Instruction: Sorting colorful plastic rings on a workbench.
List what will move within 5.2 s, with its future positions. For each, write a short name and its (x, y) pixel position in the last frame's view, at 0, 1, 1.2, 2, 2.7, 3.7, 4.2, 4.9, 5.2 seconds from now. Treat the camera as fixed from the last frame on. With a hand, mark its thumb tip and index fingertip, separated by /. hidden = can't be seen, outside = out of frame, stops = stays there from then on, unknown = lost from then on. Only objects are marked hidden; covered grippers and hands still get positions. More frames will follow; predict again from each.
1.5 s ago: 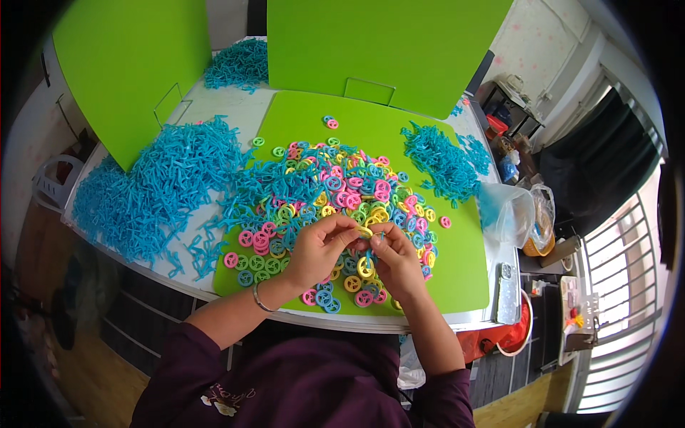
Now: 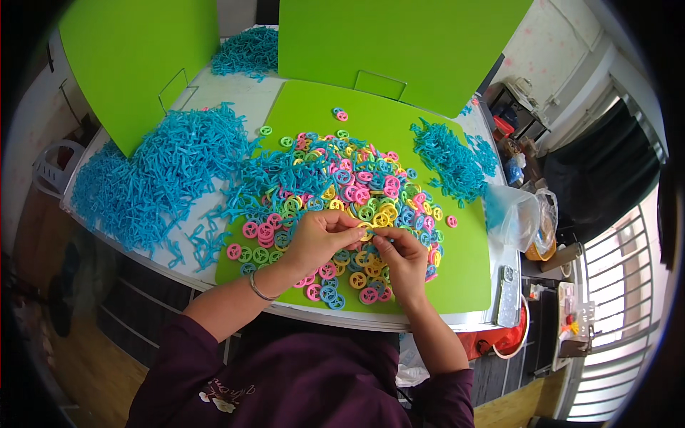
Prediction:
blue plastic frame with yellow rings: (368, 233) (368, 234) (368, 235) (433, 344) hidden hidden hidden hidden hidden
blue plastic connector: hidden hidden hidden hidden hidden (340, 229) (376, 231) (381, 245) (379, 245)
right hand: (375, 244)/(376, 234) (381, 248)/(372, 237) (382, 248)/(372, 237) (443, 340)/(443, 331) (328, 308)/(314, 292) (349, 242)/(350, 214) (377, 228)/(378, 212) (386, 227)/(382, 224) (387, 227)/(382, 228)

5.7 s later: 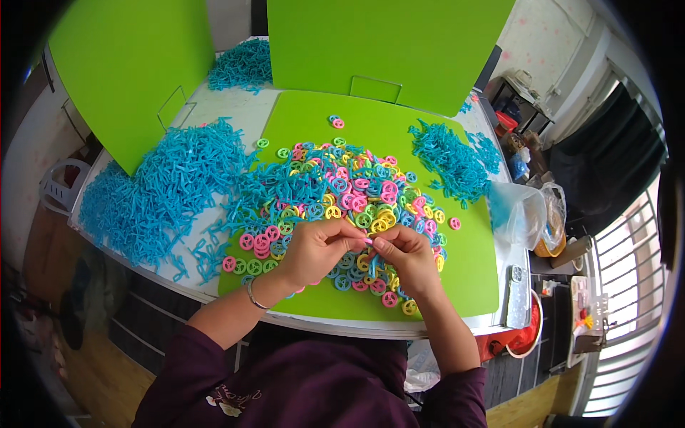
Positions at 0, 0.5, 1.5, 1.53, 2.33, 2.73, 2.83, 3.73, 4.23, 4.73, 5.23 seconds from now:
blue plastic connector: (376, 257) (374, 248) (368, 241) (370, 242) (390, 227) (378, 230) (380, 230) (370, 240) (374, 238) (378, 233) (381, 237)
pink plastic ring: (368, 242) (369, 240) (361, 232) (362, 233) (384, 250) (372, 250) (371, 249) hidden hidden hidden (373, 255)
left hand: (359, 242)/(362, 239) (361, 240)/(362, 241) (354, 231)/(363, 221) (355, 232)/(364, 223) (341, 243)/(347, 231) (354, 229)/(361, 222) (353, 228)/(360, 219) (352, 230)/(360, 222) (355, 230)/(363, 223) (359, 235)/(365, 225) (358, 236)/(361, 233)
right hand: (376, 241)/(375, 242) (371, 249)/(373, 239) (374, 267)/(361, 249) (376, 265)/(362, 250) (392, 234)/(387, 223) (376, 241)/(374, 230) (377, 239)/(374, 228) (370, 247)/(373, 235) (374, 247)/(375, 231) (374, 241)/(377, 228) (376, 243)/(380, 227)

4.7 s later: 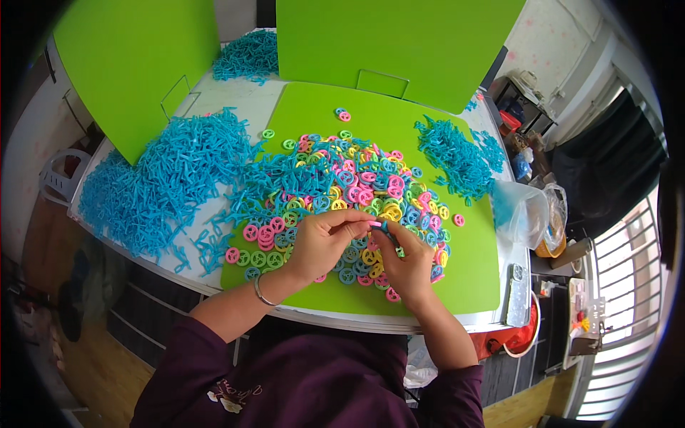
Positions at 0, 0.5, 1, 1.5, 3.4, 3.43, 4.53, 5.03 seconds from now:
left hand: (365, 229)/(371, 218) (364, 230)/(367, 227) (359, 225)/(366, 217) (362, 226)/(371, 217) (342, 198)/(348, 176) (334, 188)/(338, 168) (332, 226)/(328, 210) (345, 228)/(348, 214)
right hand: (379, 235)/(382, 222) (381, 237)/(386, 221) (377, 240)/(380, 234) (375, 241)/(377, 230) (387, 242)/(389, 225) (389, 243)/(391, 227) (377, 276)/(377, 255) (421, 208)/(413, 205)

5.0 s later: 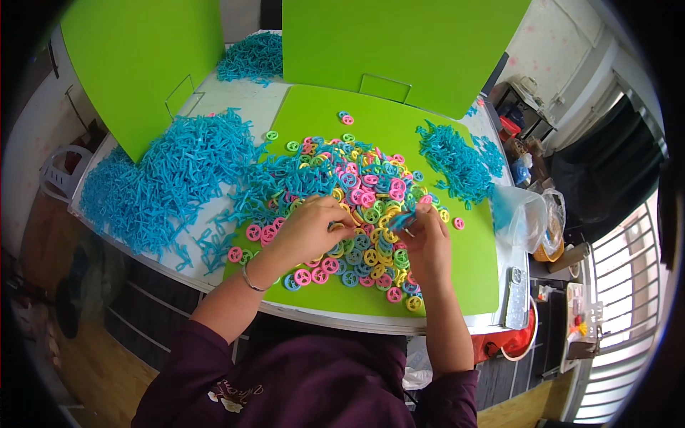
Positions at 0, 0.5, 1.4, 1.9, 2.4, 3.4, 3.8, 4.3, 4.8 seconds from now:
blue plastic connector: (402, 221) (391, 242) (378, 240) (380, 244) (384, 245) (378, 239) (379, 235) (374, 230) (404, 223)
green plastic ring: hidden hidden (364, 240) (368, 232) (374, 235) (370, 234) (371, 230) (362, 227) (402, 258)
left hand: (347, 230)/(350, 216) (347, 224)/(347, 216) (361, 226)/(371, 228) (370, 237)/(368, 226) (373, 244)/(375, 223) (364, 245)/(374, 226) (369, 240)/(378, 222) (351, 223)/(357, 220) (347, 254)/(351, 240)
right hand: (422, 210)/(415, 208) (391, 224)/(374, 224) (375, 240)/(374, 233) (385, 231)/(382, 229) (388, 234)/(385, 229) (385, 243)/(381, 235) (386, 243)/(387, 241) (385, 246)/(373, 238) (398, 232)/(398, 222)

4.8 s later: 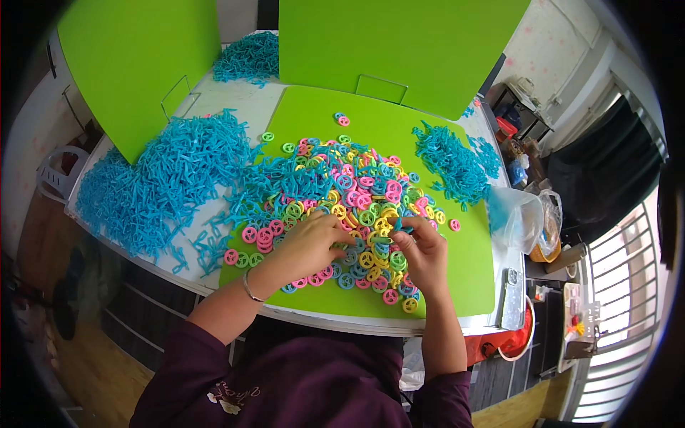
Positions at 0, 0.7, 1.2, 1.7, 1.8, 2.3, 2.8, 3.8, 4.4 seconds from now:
blue plastic connector: (400, 226) (378, 236) (374, 240) (373, 240) (372, 240) (376, 236) (375, 239) hidden hidden
blue plastic ring: hidden hidden hidden hidden hidden hidden hidden (336, 235) (348, 249)
left hand: (342, 256)/(346, 242) (355, 223)/(359, 217) (361, 233)/(362, 229) (358, 224)/(361, 222) (359, 226)/(361, 224) (358, 225)/(361, 222) (361, 229)/(365, 223) (335, 241)/(325, 231) (349, 255)/(347, 248)
right hand: (394, 234)/(394, 224) (373, 241)/(372, 234) (370, 243)/(373, 232) (362, 244)/(362, 232) (364, 244)/(364, 232) (364, 243)/(363, 228) (369, 245)/(370, 225) (435, 337)/(431, 320) (348, 207)/(347, 192)

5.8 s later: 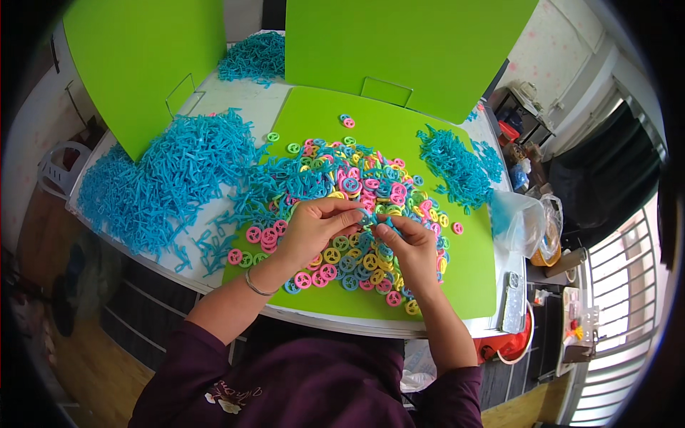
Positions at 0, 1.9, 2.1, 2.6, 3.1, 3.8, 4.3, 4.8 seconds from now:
blue plastic ring: (365, 219) (390, 259) (389, 258) (392, 248) (387, 253) hidden hidden hidden
blue plastic connector: (385, 224) (398, 245) (397, 243) (402, 230) (395, 235) (378, 229) stops
blue plastic ring: hidden hidden hidden hidden (360, 246) (366, 224) (369, 224) (372, 227)
left hand: (356, 215)/(360, 206) (342, 248)/(346, 234) (349, 236)/(350, 227) (345, 224)/(343, 214) (355, 258)/(352, 246) (356, 223)/(359, 216) (357, 221)/(359, 220) (361, 230)/(366, 221)
right hand: (379, 230)/(379, 217) (405, 227)/(394, 220) (403, 224)/(390, 217) (408, 218)/(398, 208) (401, 224)/(394, 217) (378, 236)/(378, 218) (374, 241)/(372, 232) (377, 243)/(386, 231)

